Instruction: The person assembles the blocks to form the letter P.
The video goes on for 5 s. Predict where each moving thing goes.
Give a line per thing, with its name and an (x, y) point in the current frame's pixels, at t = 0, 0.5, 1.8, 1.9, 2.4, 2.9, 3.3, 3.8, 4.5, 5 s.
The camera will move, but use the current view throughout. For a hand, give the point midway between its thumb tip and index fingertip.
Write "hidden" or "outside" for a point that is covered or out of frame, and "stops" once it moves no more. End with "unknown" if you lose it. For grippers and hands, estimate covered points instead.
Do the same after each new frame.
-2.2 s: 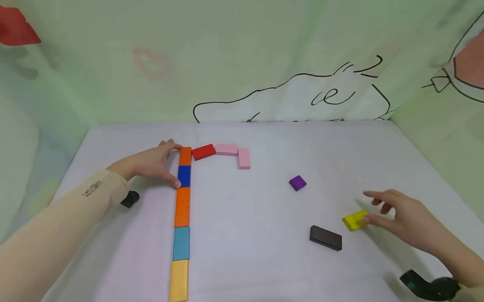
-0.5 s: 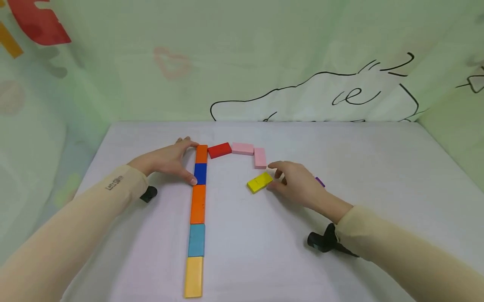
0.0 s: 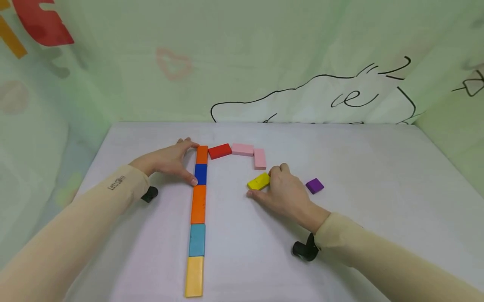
purple square block: (315, 185) (315, 185) (315, 185) (315, 185) (315, 185) (315, 185) (315, 186) (296, 201) (218, 184) (213, 184)
right hand: (273, 187) (271, 184) (270, 184) (270, 184) (291, 180) (331, 187) (329, 186) (309, 202) (234, 186) (229, 185)

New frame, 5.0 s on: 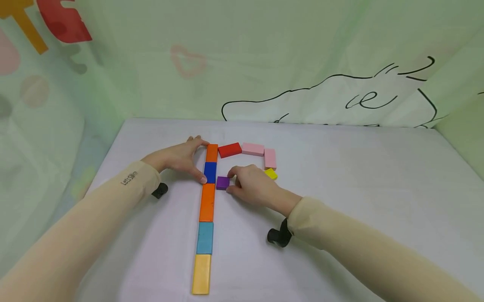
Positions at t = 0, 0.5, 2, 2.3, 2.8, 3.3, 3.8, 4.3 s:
dark brown block: hidden hidden (286, 218) (252, 203) (247, 198) (244, 193) (242, 186) hidden
right hand: (239, 185) (237, 184) (310, 219) (276, 203) (265, 199) (258, 194) (256, 187) unknown

